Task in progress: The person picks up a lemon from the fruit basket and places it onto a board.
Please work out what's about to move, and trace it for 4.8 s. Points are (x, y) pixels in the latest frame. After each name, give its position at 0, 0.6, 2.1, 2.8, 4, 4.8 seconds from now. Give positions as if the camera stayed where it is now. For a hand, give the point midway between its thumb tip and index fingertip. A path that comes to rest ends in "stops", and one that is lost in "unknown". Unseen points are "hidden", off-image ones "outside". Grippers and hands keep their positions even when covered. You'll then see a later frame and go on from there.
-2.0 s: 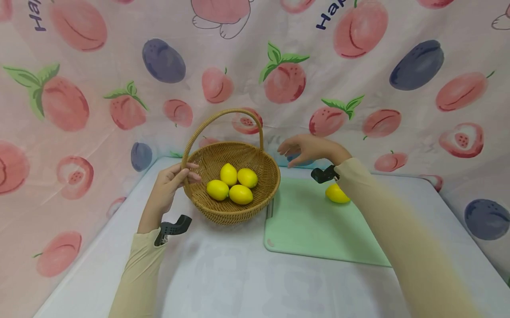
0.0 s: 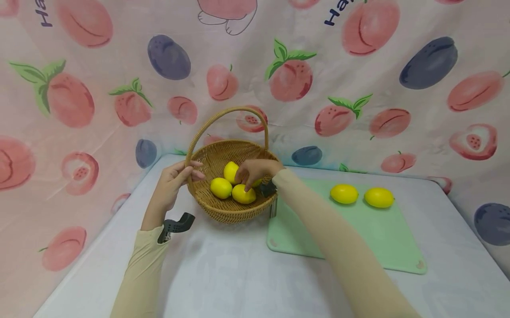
yellow lemon: (244, 194) (242, 199) (236, 204) (232, 205) (234, 206) (231, 202)
right hand: (241, 186) (240, 193) (243, 200) (238, 198) (236, 205) (234, 201)

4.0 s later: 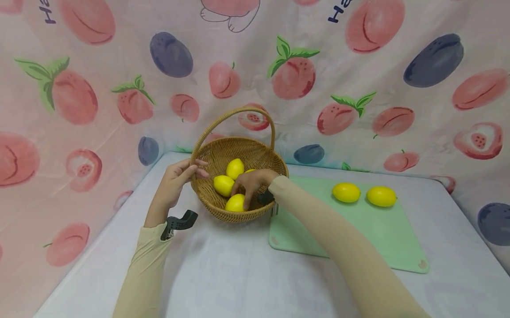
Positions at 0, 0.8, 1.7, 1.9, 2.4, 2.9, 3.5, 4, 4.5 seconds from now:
yellow lemon: (236, 204) (233, 200) (229, 179) (234, 175) (259, 163) (295, 161) (308, 173) (301, 183) (298, 184)
right hand: (238, 203) (236, 199) (231, 178) (237, 174) (263, 163) (299, 162) (312, 174) (304, 183) (301, 184)

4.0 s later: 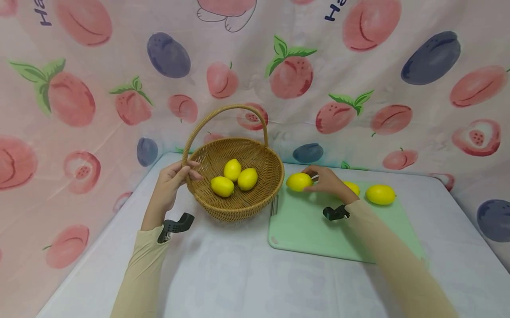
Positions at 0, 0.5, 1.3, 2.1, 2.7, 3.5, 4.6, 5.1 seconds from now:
right hand: (302, 183) (300, 184) (301, 184) (301, 184) (300, 186) (301, 185) (306, 169) (291, 159)

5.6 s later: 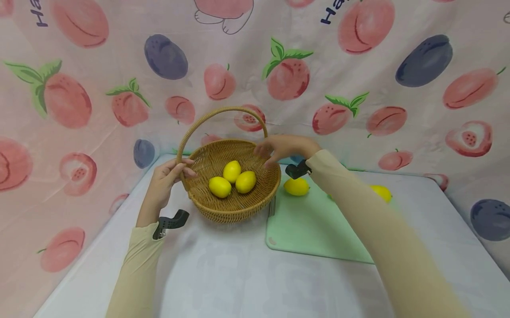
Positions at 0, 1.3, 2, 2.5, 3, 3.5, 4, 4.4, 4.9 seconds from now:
yellow lemon: (245, 182) (245, 182) (245, 182) (246, 183) (244, 189) (244, 193) stops
right hand: (260, 163) (230, 168) (241, 172) (247, 177) (245, 183) (244, 190) stops

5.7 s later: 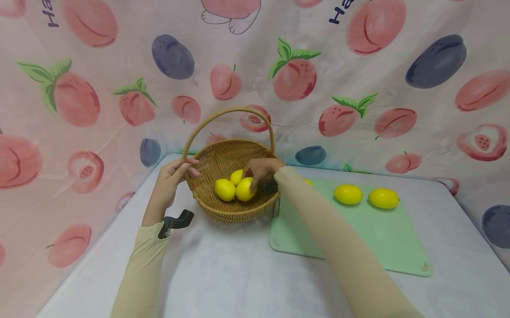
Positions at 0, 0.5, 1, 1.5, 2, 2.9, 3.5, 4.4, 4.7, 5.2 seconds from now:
yellow lemon: (246, 189) (249, 184) (246, 176) (244, 169) (258, 165) (302, 185) (305, 205) (304, 213) stops
right hand: (247, 185) (249, 180) (246, 175) (247, 169) (260, 165) (305, 185) (308, 205) (306, 212) stops

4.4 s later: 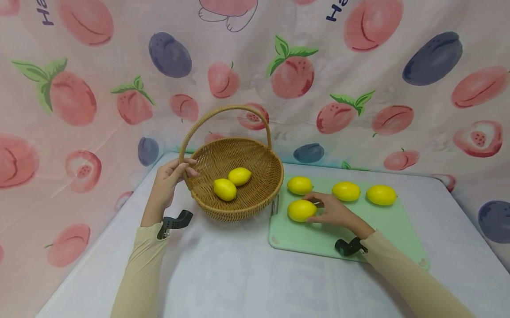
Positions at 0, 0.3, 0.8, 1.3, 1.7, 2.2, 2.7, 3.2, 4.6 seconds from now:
right hand: (304, 210) (306, 210) (307, 209) (308, 212) (306, 210) (306, 208) (304, 209) (304, 209) (283, 158)

